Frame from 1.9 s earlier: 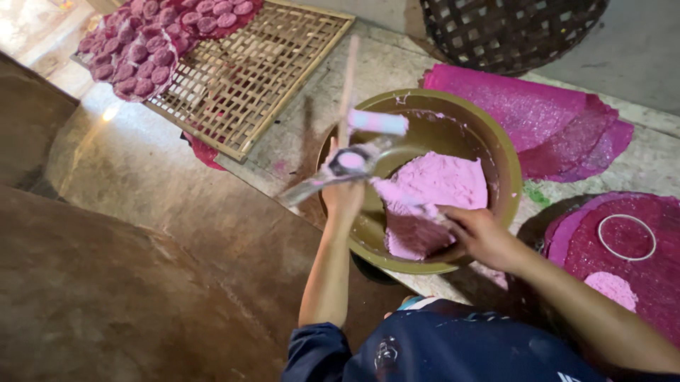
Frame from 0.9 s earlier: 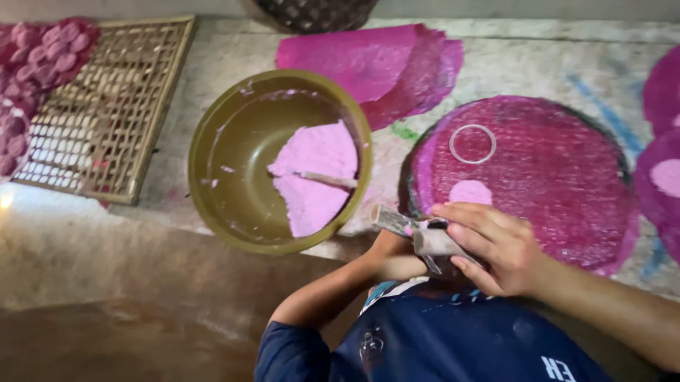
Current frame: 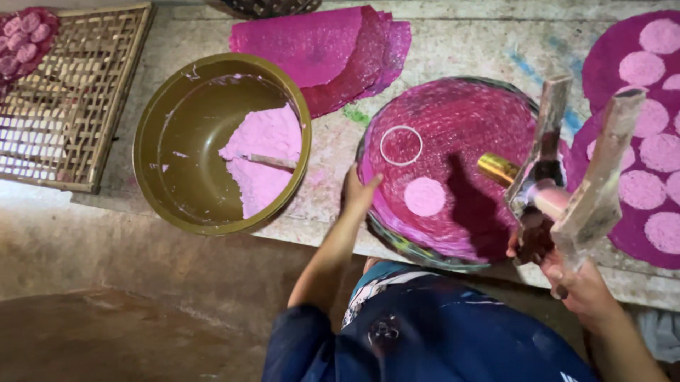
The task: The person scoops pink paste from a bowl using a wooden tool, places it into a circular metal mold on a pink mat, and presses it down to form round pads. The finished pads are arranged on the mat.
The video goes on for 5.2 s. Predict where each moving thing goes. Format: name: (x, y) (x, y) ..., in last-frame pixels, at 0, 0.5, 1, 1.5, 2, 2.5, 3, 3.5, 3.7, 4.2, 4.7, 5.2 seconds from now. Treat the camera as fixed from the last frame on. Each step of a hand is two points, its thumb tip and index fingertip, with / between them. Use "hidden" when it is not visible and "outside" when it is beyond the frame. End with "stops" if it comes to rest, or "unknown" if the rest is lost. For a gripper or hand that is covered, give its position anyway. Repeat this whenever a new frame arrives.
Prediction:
wooden dough press with brass nozzle: (552, 196) (500, 190) (389, 203) (381, 147) (386, 145) (375, 142) (388, 140) (421, 152) (459, 162) (493, 173) (415, 148) (363, 122)
white ring mold: (402, 145) (381, 167) (375, 175) (375, 175) (375, 175) (375, 175) (375, 175) (375, 175) (375, 180) (372, 139) (375, 147) (375, 147)
round tray with pink mat: (462, 172) (438, 178) stops
left hand: (382, 175)/(363, 155) (379, 189)/(382, 184) (316, 114)/(367, 108) (304, 99)/(322, 97) (324, 103)/(338, 104) (322, 86)/(326, 90) (332, 87)/(340, 88) (365, 171)/(373, 128) (369, 206)/(381, 150) (369, 153)/(372, 113) (365, 101)/(381, 85) (306, 75)/(314, 82)
right hand: (549, 266)/(526, 225) (486, 253)/(480, 216) (434, 217)/(400, 238) (413, 164)/(429, 203) (408, 162)/(435, 202) (397, 160)/(414, 198) (413, 156)/(429, 194) (437, 192)/(429, 197) (476, 206)/(450, 198) (509, 220)/(480, 207) (449, 175)/(438, 206) (385, 128)/(404, 157)

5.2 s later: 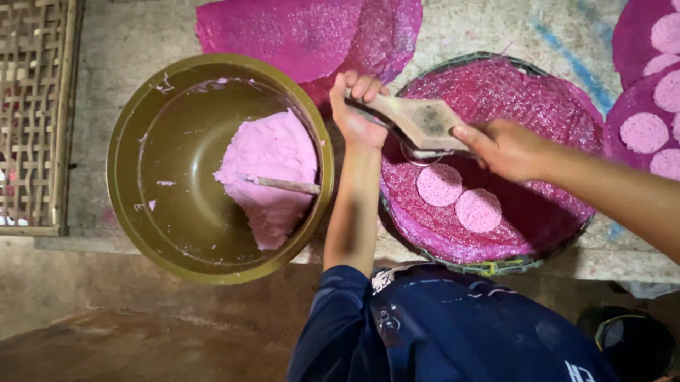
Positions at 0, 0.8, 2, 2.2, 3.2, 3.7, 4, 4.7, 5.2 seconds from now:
wooden dough press with brass nozzle: (423, 124) (425, 117) (470, 82) (513, 82) (666, 170) outside outside (93, 359) (102, 366)
wooden spatula: (285, 186) (285, 186) (285, 186) (285, 186) (285, 186) (285, 186) (285, 186) (275, 186) (283, 209)
white ring mold: (423, 146) (423, 146) (423, 146) (423, 146) (469, 120) (452, 118) stops
left hand: (338, 78)/(349, 86) (349, 70)/(356, 80) (390, 119)/(395, 107) (392, 151)/(396, 118) (554, 200)/(589, 125) outside outside (129, 355)/(111, 361) (130, 356)/(102, 360)
right hand: (458, 130)/(472, 153) (458, 126)/(465, 133) (512, 98)/(508, 123) (550, 109)/(523, 134) (654, 236)/(639, 234) outside outside (235, 261)/(246, 237) (226, 257)/(230, 253)

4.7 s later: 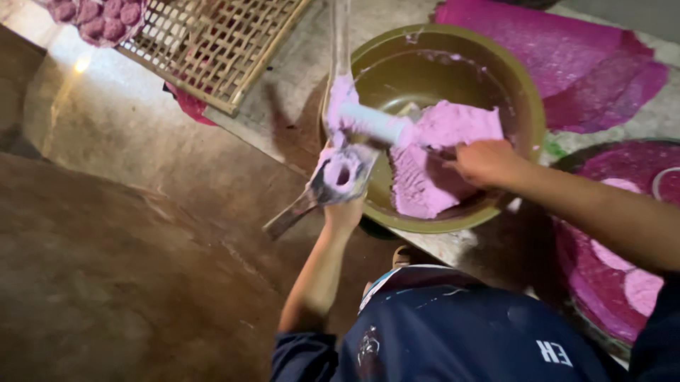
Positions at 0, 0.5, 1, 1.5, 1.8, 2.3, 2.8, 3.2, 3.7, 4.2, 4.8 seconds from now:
wooden dough press with brass nozzle: (345, 149) (353, 156) (342, 143) (391, 156) (383, 169) (367, 152) (345, 120) (354, 119) (367, 132) (401, 171) (379, 162)
wooden spatula: (444, 155) (439, 175) (434, 197) (440, 141) (424, 175) (429, 166) (410, 186) (412, 185) (454, 163) (510, 161) (479, 163)
left hand: (365, 164)/(353, 159) (377, 161)/(360, 150) (366, 151)/(350, 141) (396, 171)/(389, 142) (392, 180)/(396, 167) (365, 162)/(370, 152) (359, 139)/(340, 111) (358, 137)/(351, 109) (366, 137)/(342, 93) (406, 189)/(407, 170) (401, 189)/(397, 155)
right hand: (447, 163)/(461, 155) (420, 165)/(422, 165) (447, 219)/(447, 203) (477, 154)/(464, 134) (457, 183)/(435, 168) (462, 180)/(448, 167) (431, 197)/(420, 174) (419, 193)/(412, 173) (469, 173)/(450, 163) (443, 187)/(434, 174) (417, 172)/(417, 163)

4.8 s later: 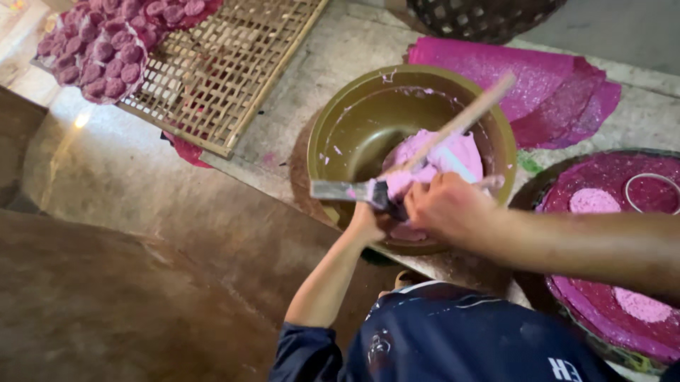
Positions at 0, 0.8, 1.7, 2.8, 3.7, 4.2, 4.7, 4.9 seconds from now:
wooden dough press with brass nozzle: (388, 186) (355, 167) (341, 139) (609, 281) outside outside (676, 253) (585, 261)
wooden spatula: (487, 184) (454, 177) (418, 206) (387, 188) stops
white ring mold: (652, 195) (652, 195) (652, 195) (652, 195) (652, 195) (583, 205) (549, 224) (549, 224)
round tray with pink mat: (622, 255) (622, 255) (622, 255) (622, 255) (613, 247) (624, 233) stops
left hand: (411, 212)/(405, 178) (380, 177)/(378, 169) (357, 156)/(318, 119) (610, 313)/(635, 291) (533, 179)/(531, 171) (556, 249)/(573, 215) (586, 216)/(589, 179) (567, 132)/(632, 139)
right hand: (428, 195)/(428, 186) (466, 192)/(455, 171) (434, 217)/(416, 201) (640, 321)/outside outside outside/(673, 285) outside/(648, 287) (655, 299)/(588, 300)

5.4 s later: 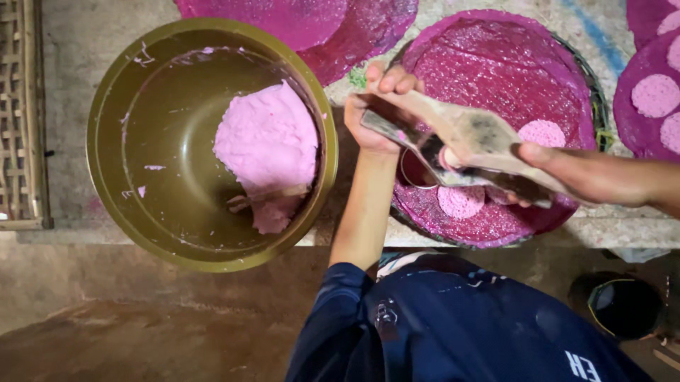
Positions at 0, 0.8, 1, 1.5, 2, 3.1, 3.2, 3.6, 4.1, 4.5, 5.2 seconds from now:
wooden dough press with brass nozzle: (467, 138) (443, 124) (437, 127) (448, 128) (467, 133) (564, 115) (526, 111) (464, 85) (463, 89) (446, 81) (461, 72)
white ring mold: (421, 167) (421, 167) (421, 167) (421, 167) (421, 167) (435, 107) (438, 113) stops
left hand: (358, 98)/(371, 85) (343, 68)/(363, 68) (344, 70)/(357, 72) (359, 69)/(373, 67) (390, 88)/(406, 85) (425, 102)/(416, 54) (444, 88)/(414, 38) (350, 32)/(382, 45) (364, 41)/(383, 57) (342, 19)/(365, 37) (361, 20)/(380, 36)
right hand: (524, 150)/(504, 188) (482, 142)/(495, 172) (480, 152)/(479, 183) (493, 140)/(493, 176) (519, 166)/(493, 174) (617, 158)/(555, 148) (560, 143)/(527, 159) (505, 89)/(514, 130) (502, 93)/(516, 124) (477, 92)/(477, 110) (491, 79)/(499, 97)

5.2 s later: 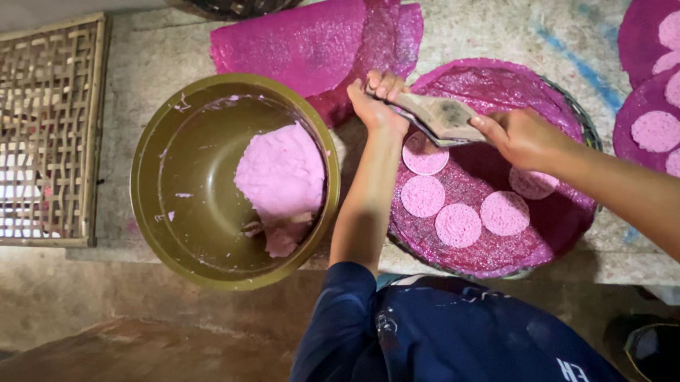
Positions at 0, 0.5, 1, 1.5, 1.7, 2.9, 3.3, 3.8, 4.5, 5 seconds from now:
wooden dough press with brass nozzle: (444, 117) (484, 128) (664, 193) outside (615, 213) (195, 348) (160, 340) (159, 345) (195, 347) (176, 333)
wooden spatula: (278, 222) (278, 222) (278, 222) (278, 222) (278, 222) (278, 222) (303, 229) (319, 215) (350, 191) (313, 210)
white ring mold: (425, 153) (423, 165) (439, 172) (494, 175) (493, 198) (493, 198) (493, 198) (493, 198) (493, 198) hidden
left hand: (355, 73)/(371, 86) (433, 171)/(402, 134) (461, 193)/(432, 149) (508, 212)/(496, 196) (529, 278)/(534, 224) outside/(217, 369) (192, 324)/(174, 326) (183, 332)/(153, 329) (227, 358)/(171, 328) (198, 336)/(196, 322)
right hand: (471, 123)/(483, 139) (529, 160)/(498, 166) outside/(615, 230) outside/(671, 246) (603, 278)/(610, 253) (237, 278)/(184, 310) (272, 288)/(257, 277) (302, 275)/(305, 261) (300, 306)/(295, 283) (267, 340)/(249, 327)

